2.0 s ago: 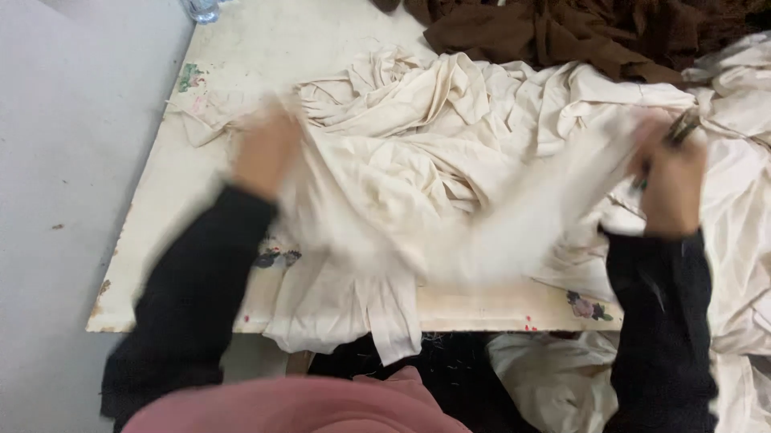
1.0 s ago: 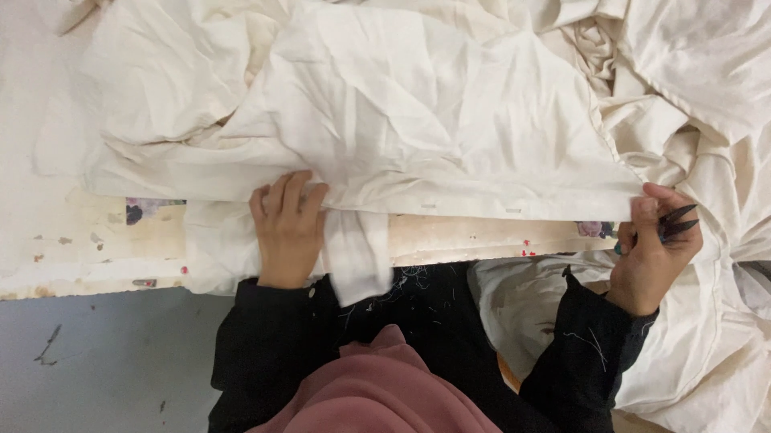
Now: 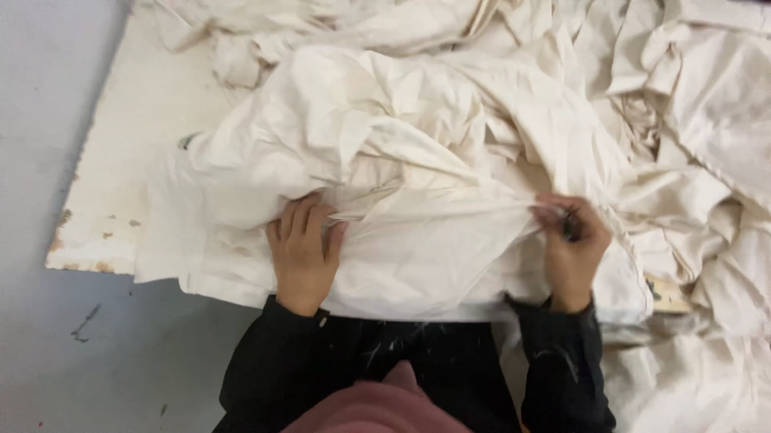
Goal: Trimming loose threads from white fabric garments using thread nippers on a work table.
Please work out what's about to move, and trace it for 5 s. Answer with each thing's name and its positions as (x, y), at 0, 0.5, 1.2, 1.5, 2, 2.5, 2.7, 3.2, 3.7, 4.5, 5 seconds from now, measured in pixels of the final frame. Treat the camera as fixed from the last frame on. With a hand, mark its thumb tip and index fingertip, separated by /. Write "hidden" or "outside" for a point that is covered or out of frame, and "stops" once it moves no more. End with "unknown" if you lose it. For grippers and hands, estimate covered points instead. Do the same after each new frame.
cream button-up shirt: (385, 198) (378, 184) (375, 185) (368, 188) (369, 189) (370, 192) (370, 192) (372, 191) (410, 214) (451, 155) (421, 154)
black and teal thread nippers: (570, 225) (539, 237) (545, 240) (571, 244) (480, 273) (395, 301) (396, 299) (402, 262) (573, 248) (500, 186) (518, 299)
left hand: (347, 220)/(330, 208) (401, 217)/(396, 201) (383, 269)/(377, 268) (390, 280)/(368, 258) (365, 271)/(371, 272) (368, 282)/(375, 284) (373, 285)/(380, 291) (347, 221)/(325, 200) (214, 124)/(180, 136) (397, 29)/(397, 46) outside
right hand: (529, 219)/(534, 197) (522, 214)/(521, 207) (530, 208)/(525, 207) (550, 221)/(557, 221) (404, 317)/(380, 310) (401, 292)/(382, 286) (401, 290)/(388, 286) (378, 267)/(408, 227) (551, 195)/(571, 212) (453, 186)/(460, 172) (484, 288)/(468, 278)

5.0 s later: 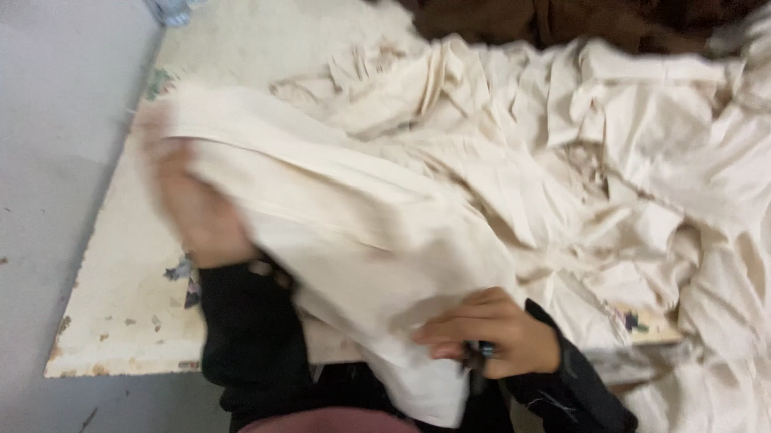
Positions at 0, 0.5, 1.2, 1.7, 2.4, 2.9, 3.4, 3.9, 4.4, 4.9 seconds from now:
cream button-up shirt: (373, 235) (371, 255) (332, 259) (363, 256) (366, 283) (424, 338) (424, 209) (433, 279) (413, 250) (407, 240)
black and teal thread nippers: (476, 358) (536, 280) (554, 283) (568, 284) (461, 254) (462, 250) (463, 245) (465, 239) (423, 280) (387, 313)
left hand: (161, 142)/(174, 125) (334, 283)/(317, 265) (241, 288)/(239, 296) (264, 306)/(280, 317) (266, 275)/(219, 269) (207, 170)/(225, 155) (202, 170)/(174, 127) (367, 190)/(359, 171) (289, 137)/(294, 135) (378, 205)/(373, 234)
right hand: (442, 352)/(430, 343) (508, 281)/(512, 251) (421, 295)/(420, 252) (540, 259)/(549, 252) (432, 257)/(447, 241) unknown

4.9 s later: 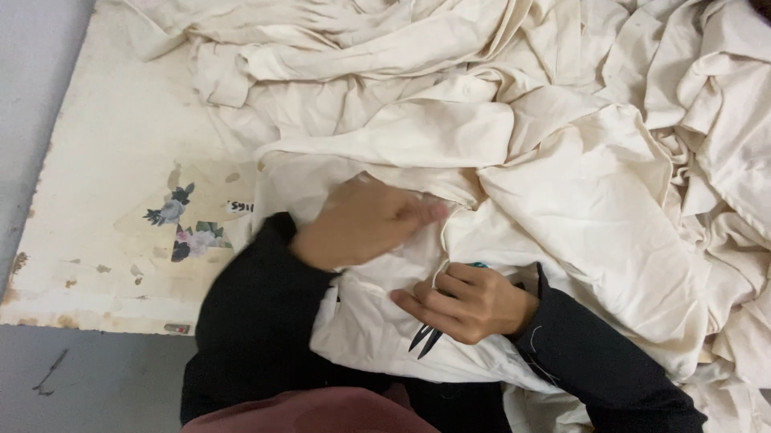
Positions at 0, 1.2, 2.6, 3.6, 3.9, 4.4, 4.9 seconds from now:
cream button-up shirt: (470, 241) (495, 241) (481, 258) (467, 258) (458, 257) (454, 262) (507, 320)
black and teal thread nippers: (434, 327) (423, 346) (501, 214) (470, 199) (528, 186) (651, 214) outside
left hand: (444, 192)/(420, 220) (450, 226)/(422, 242) (409, 189)/(397, 229) (371, 216)/(381, 243) (420, 185)/(408, 186) (332, 314)/(341, 298) (282, 361)/(234, 356)
right hand: (412, 295)/(395, 291) (403, 326)/(405, 327) (476, 213)/(493, 190) (452, 192)/(459, 184) (484, 180)/(531, 153) (633, 183)/(647, 162) outside

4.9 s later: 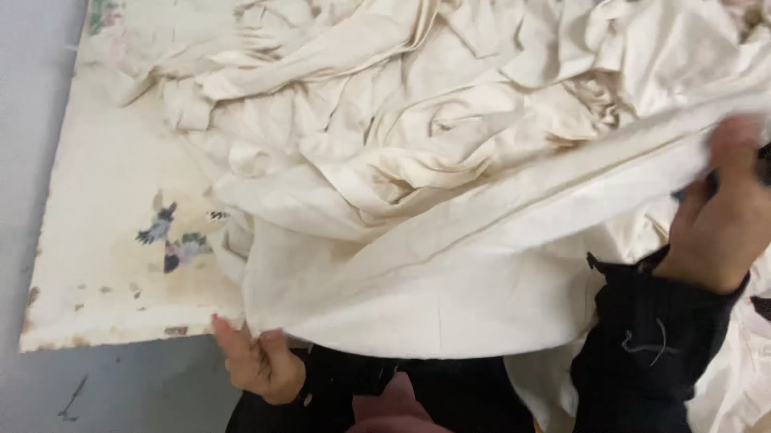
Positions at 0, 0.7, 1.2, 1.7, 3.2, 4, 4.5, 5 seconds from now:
cream button-up shirt: (446, 247) (468, 268) (454, 157) (414, 221) (403, 257) (433, 202) stops
black and teal thread nippers: (705, 186) hidden hidden (638, 235) (503, 200) (449, 153) (559, 133) (474, 145)
left hand: (266, 328)/(219, 324) (258, 380)/(270, 354) (340, 213)/(306, 203) (281, 256)/(282, 243) (261, 201)/(255, 220) (415, 143)/(409, 141) (400, 163)/(402, 164) (346, 157)/(334, 146)
right hand: (726, 119)/(740, 115) (725, 288)/outside unknown

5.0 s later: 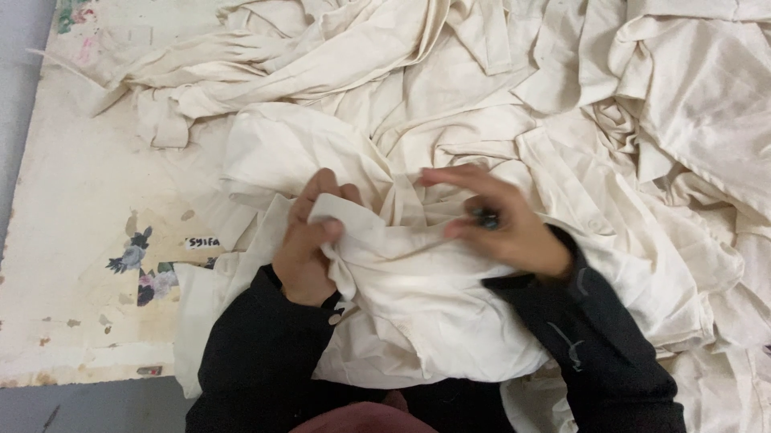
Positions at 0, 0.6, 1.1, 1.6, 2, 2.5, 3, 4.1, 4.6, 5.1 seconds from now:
cream button-up shirt: (440, 277) (446, 286) (448, 294) (441, 276) (454, 276) (443, 279) (440, 278) (441, 280) (449, 295) (473, 303)
black and teal thread nippers: (487, 218) (481, 233) (497, 231) (543, 209) (578, 188) (456, 232) (446, 237) (447, 241) (510, 221) (599, 139)
left hand: (340, 229)/(326, 215) (304, 182)/(295, 216) (439, 267)/(449, 224) (365, 193)/(351, 202) (414, 248)/(400, 222) (397, 228)/(403, 247) (403, 232)/(407, 250) (403, 237)/(410, 251) (360, 205)/(362, 226) (474, 161)/(458, 140)
right hand: (437, 233)/(421, 179) (450, 242)/(445, 228) (457, 244)/(457, 248) (497, 226)/(500, 214) (530, 188)/(541, 193) (436, 240)/(447, 220) (439, 244)/(433, 234) (443, 248)/(435, 241) (466, 235)/(466, 230) (514, 149)/(510, 140)

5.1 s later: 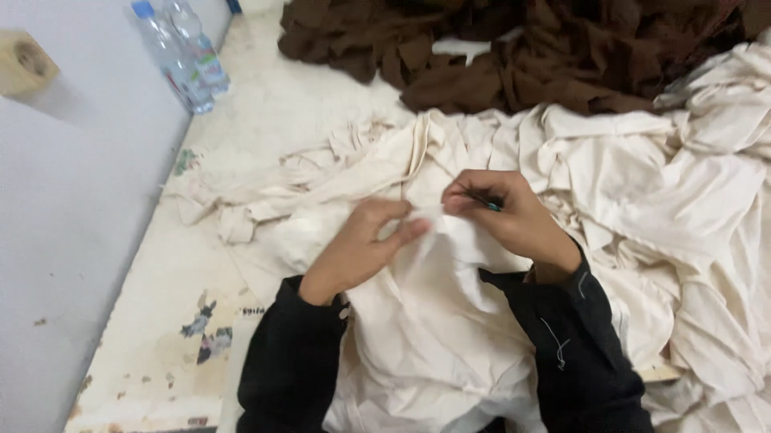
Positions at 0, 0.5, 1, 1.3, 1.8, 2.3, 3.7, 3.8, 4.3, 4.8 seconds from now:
cream button-up shirt: (434, 307) (445, 279) (442, 280) (441, 277) (435, 289) (444, 285) (398, 253) (397, 270) (389, 304) (397, 304)
black and teal thread nippers: (484, 201) (457, 203) (445, 211) (475, 190) (466, 212) (533, 184) (660, 312) (606, 325) (581, 432) (565, 394)
left hand: (420, 217)/(418, 210) (403, 187)/(418, 222) (402, 191)/(405, 228) (417, 198)/(410, 229) (405, 189)/(383, 159) (411, 203)/(412, 199) (127, 205)/(111, 222) (212, 288)/(173, 281) (508, 362)/(512, 379) (519, 369)/(513, 347)
right hand: (442, 210)/(439, 205) (438, 216)/(446, 188) (433, 217)/(428, 204) (462, 210)/(458, 174) (429, 217)/(428, 214) (489, 194)/(492, 187) (593, 262)/(627, 270) (572, 294)/(578, 296) (563, 413)/(552, 414) (545, 390)/(565, 387)

